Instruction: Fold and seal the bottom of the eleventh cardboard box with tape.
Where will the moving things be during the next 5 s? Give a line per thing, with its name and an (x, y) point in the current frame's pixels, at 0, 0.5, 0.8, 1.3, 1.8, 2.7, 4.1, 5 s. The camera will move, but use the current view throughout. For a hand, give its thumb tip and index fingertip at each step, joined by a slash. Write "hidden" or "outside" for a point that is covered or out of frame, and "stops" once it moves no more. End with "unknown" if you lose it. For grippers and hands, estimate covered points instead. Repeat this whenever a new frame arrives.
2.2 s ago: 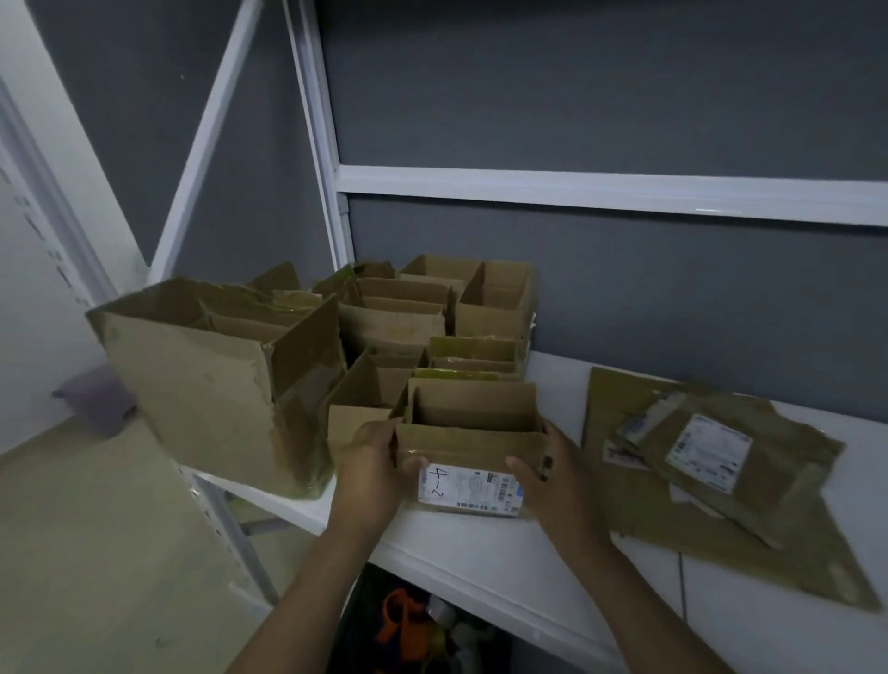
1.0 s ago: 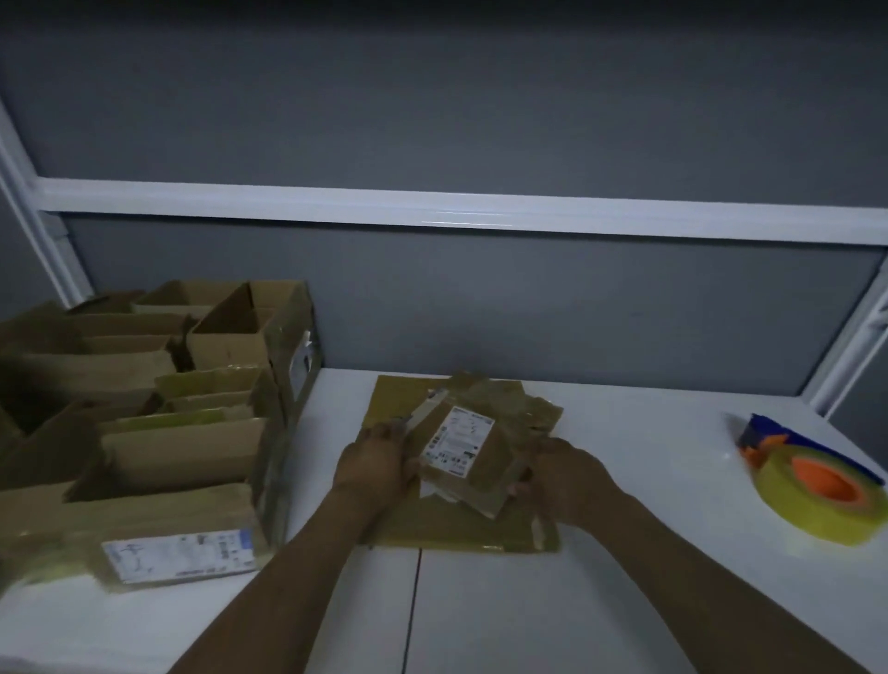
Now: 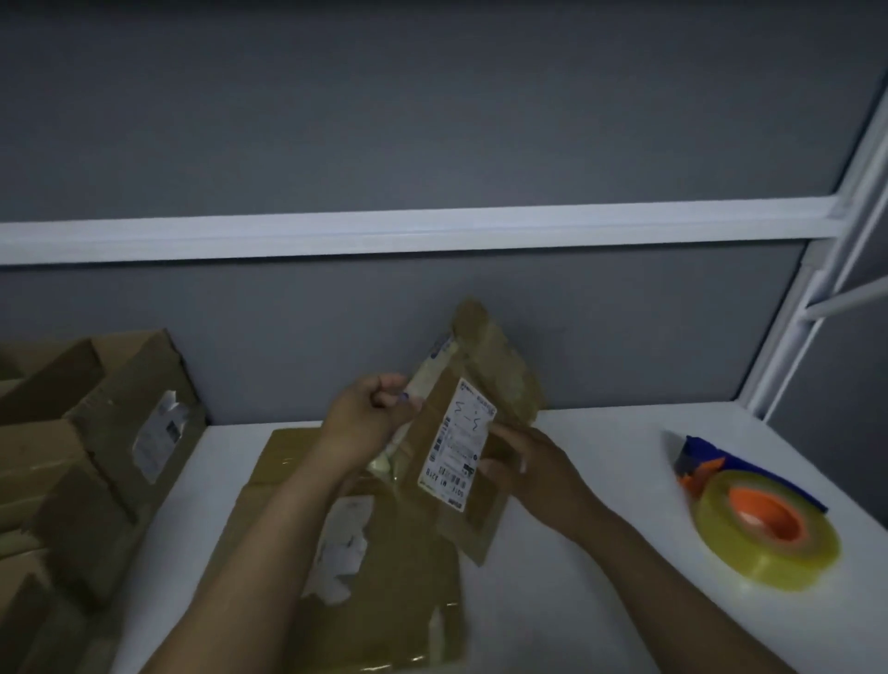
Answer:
small folding cardboard box with white label and purple-printed tape: (465, 431) (683, 467) (686, 470) (671, 449) (673, 449) (689, 457) (652, 482) (664, 474)
left hand: (419, 401)/(412, 388) (663, 432)/(665, 409) (659, 418)/(645, 403) (585, 401)/(588, 404) (591, 383)/(575, 361) (607, 419)/(598, 400) (617, 501)/(591, 409) (635, 477)/(574, 405)
right hand: (481, 459)/(477, 422) (644, 383)/(623, 393) (657, 396)/(645, 405) (691, 396)/(685, 407) (700, 405)/(698, 381) (685, 407)/(690, 403) (635, 444)/(625, 420) (638, 444)/(620, 408)

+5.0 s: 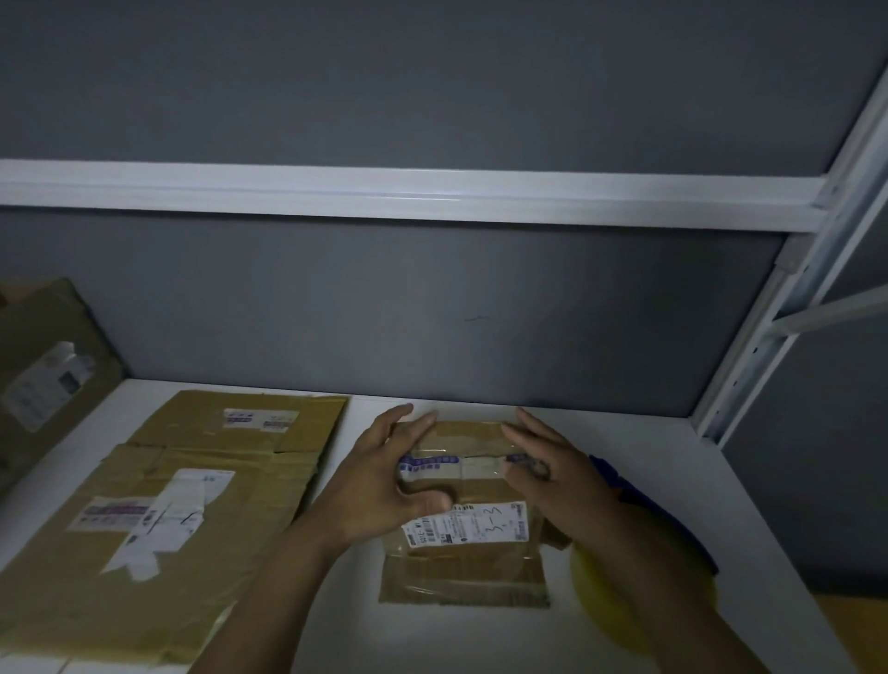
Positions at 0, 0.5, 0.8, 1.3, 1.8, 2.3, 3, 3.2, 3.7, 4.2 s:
small folding cardboard box with white label and purple-printed tape: (463, 511) (466, 515) (463, 514) (479, 524) (488, 545) (474, 531) (453, 522) stops
blue and orange tape dispenser with tape roll: (644, 556) (644, 556) (644, 556) (644, 556) (636, 558) (548, 400) (524, 414) (519, 414) (504, 423) (543, 435)
left hand: (456, 505)/(437, 408) (452, 513)/(429, 427) (449, 516)/(433, 421) (486, 497)/(464, 471) (499, 518)/(487, 439) (481, 477)/(483, 458) (452, 369)/(456, 370) (418, 356)/(419, 359) (410, 408)/(416, 425) (415, 432)/(420, 432)
right hand: (502, 462)/(499, 417) (494, 462)/(490, 425) (500, 459)/(488, 429) (539, 462)/(538, 428) (646, 532)/(658, 522) (554, 397)/(582, 363) (549, 415)/(521, 345) (540, 416)/(516, 357) (506, 418)/(496, 356) (546, 421)/(500, 369)

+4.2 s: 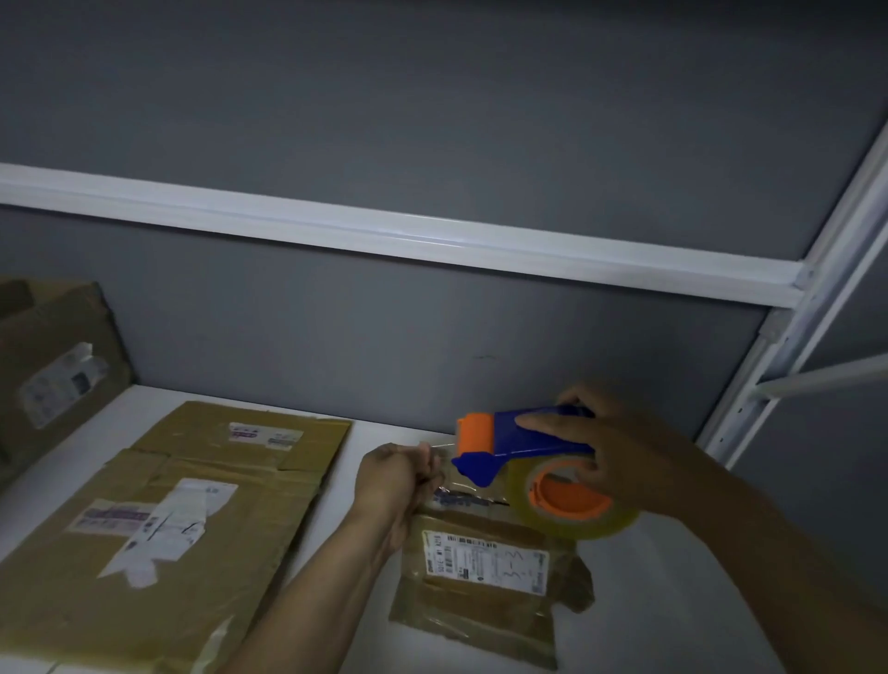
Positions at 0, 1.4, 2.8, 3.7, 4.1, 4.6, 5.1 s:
small folding cardboard box with white label and purple-printed tape: (483, 552) (472, 548) (497, 538) (490, 522) (474, 514) (476, 515) (469, 533)
blue and orange tape dispenser with tape roll: (552, 470) (551, 483) (636, 519) (610, 551) (631, 563) (614, 566) (625, 583)
left hand: (424, 460)/(430, 460) (421, 473)/(424, 442) (491, 556)/(490, 442) (515, 559)/(515, 452) (490, 549)/(515, 453) (490, 550)/(516, 454) (502, 545)/(514, 446)
right hand: (551, 458)/(513, 406) (578, 517)/(525, 462) (610, 515)/(587, 461) (589, 565)/(579, 494) (610, 578)/(601, 499) (580, 573)/(579, 529) (587, 526)/(592, 492)

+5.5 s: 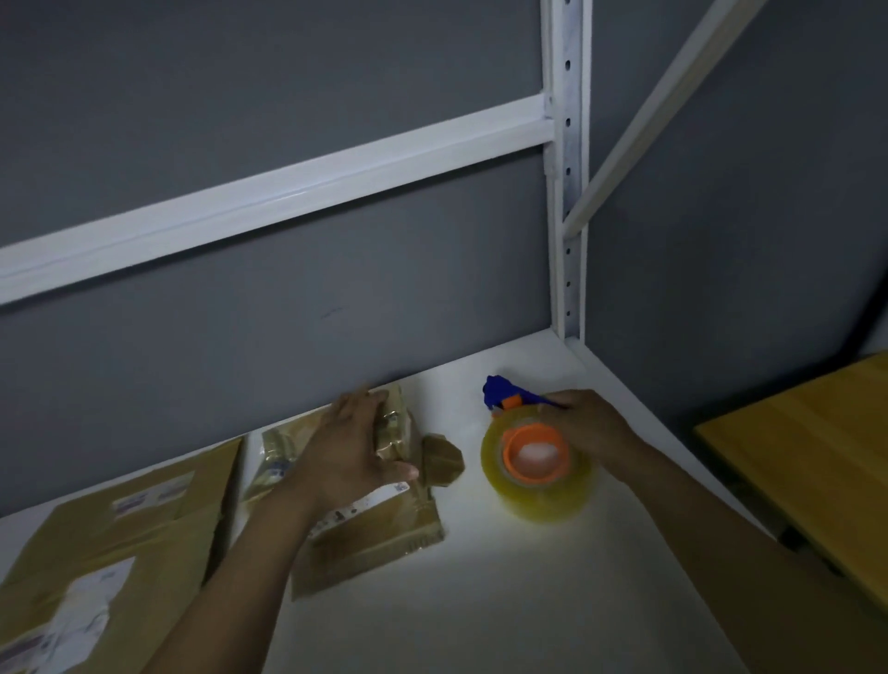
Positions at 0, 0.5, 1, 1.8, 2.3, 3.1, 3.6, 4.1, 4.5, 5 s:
small folding cardboard box with white label and purple-printed tape: (358, 486) (343, 486) (327, 496) (341, 453) (334, 438) (281, 457) (281, 457) (281, 457) (281, 457) (293, 432)
blue and orange tape dispenser with tape roll: (534, 452) (538, 451) (538, 451) (530, 467) (502, 417) (412, 399) (451, 404) (442, 408) (470, 418) (459, 425)
left hand: (421, 470)/(387, 382) (386, 488)/(371, 397) (327, 506)/(311, 420) (366, 463)/(361, 440) (393, 435)/(364, 397) (303, 328)/(350, 363) (313, 395)/(321, 408) (303, 447)/(313, 458) (328, 427)/(332, 443) (387, 465)/(330, 394)
right hand: (532, 409)/(527, 418) (394, 432)/(392, 456) (382, 422)/(383, 391) (488, 414)/(485, 368) (522, 407)/(530, 395) (440, 396)/(416, 320) (471, 410)/(442, 353) (440, 414)/(411, 364) (476, 428)/(448, 381) (462, 440)/(432, 384)

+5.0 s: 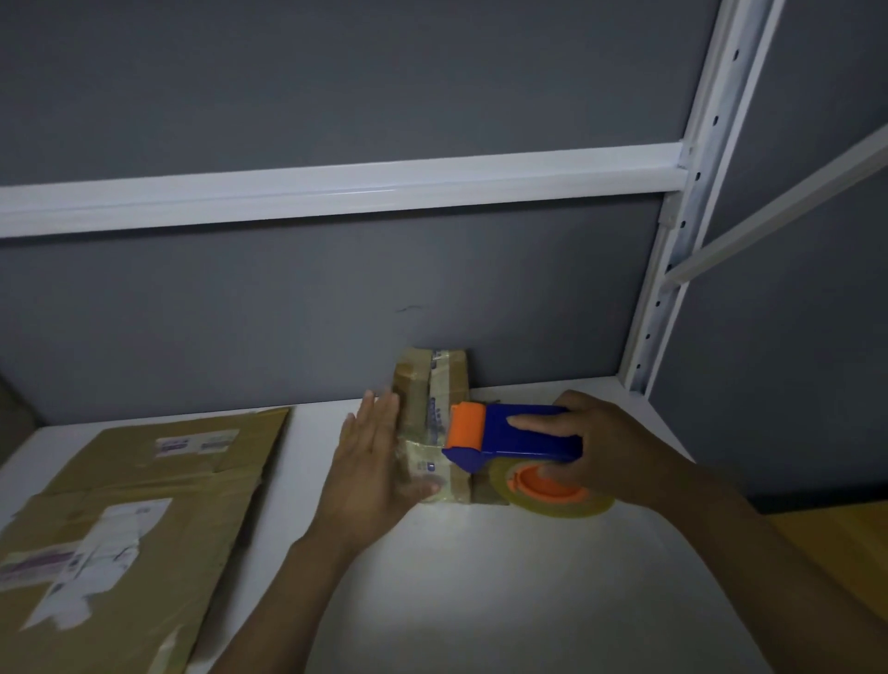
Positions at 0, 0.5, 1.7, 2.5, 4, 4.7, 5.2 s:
small folding cardboard box with white label and purple-printed tape: (431, 422) (458, 424) (478, 438) (450, 409) (434, 415) stops
blue and orange tape dispenser with tape roll: (534, 454) (564, 465) (582, 489) (605, 489) stops
left hand: (444, 475)/(401, 389) (457, 493)/(445, 419) (490, 496)/(459, 401) (443, 488)/(447, 401) (394, 448)/(415, 407) (442, 435)/(421, 428) (406, 444)/(425, 423)
right hand: (530, 470)/(510, 404) (562, 482)/(546, 419) (573, 469)/(561, 431) (477, 418)/(471, 429) (473, 457)/(452, 406) (439, 434)/(459, 424) (464, 451)/(457, 426)

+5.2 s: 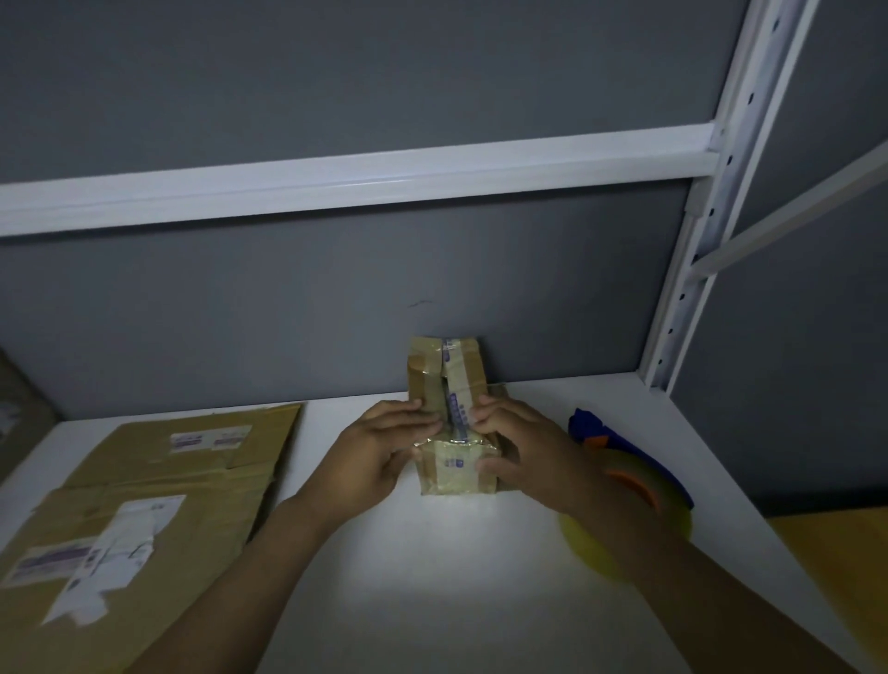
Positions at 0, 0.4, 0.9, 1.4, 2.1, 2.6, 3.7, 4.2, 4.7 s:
small folding cardboard box with white label and purple-printed tape: (451, 414) (452, 450) (423, 454) (462, 438) (451, 451) (451, 451) (451, 451) (452, 434) (449, 425)
blue and orange tape dispenser with tape roll: (627, 489) (627, 489) (627, 489) (618, 497) (558, 423) (544, 449) (561, 449) (556, 452) (593, 463)
left hand: (419, 444)/(438, 422) (417, 401)/(407, 369) (430, 508)/(423, 447) (472, 463)/(469, 430) (527, 464)/(514, 396) (436, 396)/(438, 409) (410, 411)/(411, 434) (473, 469)/(433, 382) (455, 474)/(437, 400)
right hand: (478, 452)/(471, 425) (486, 445)/(473, 433) (489, 430)/(469, 396) (637, 478)/(639, 469) (569, 434)/(581, 341) (541, 453)/(538, 371) (553, 456)/(537, 382) (547, 459)/(532, 382) (586, 471)/(568, 397)

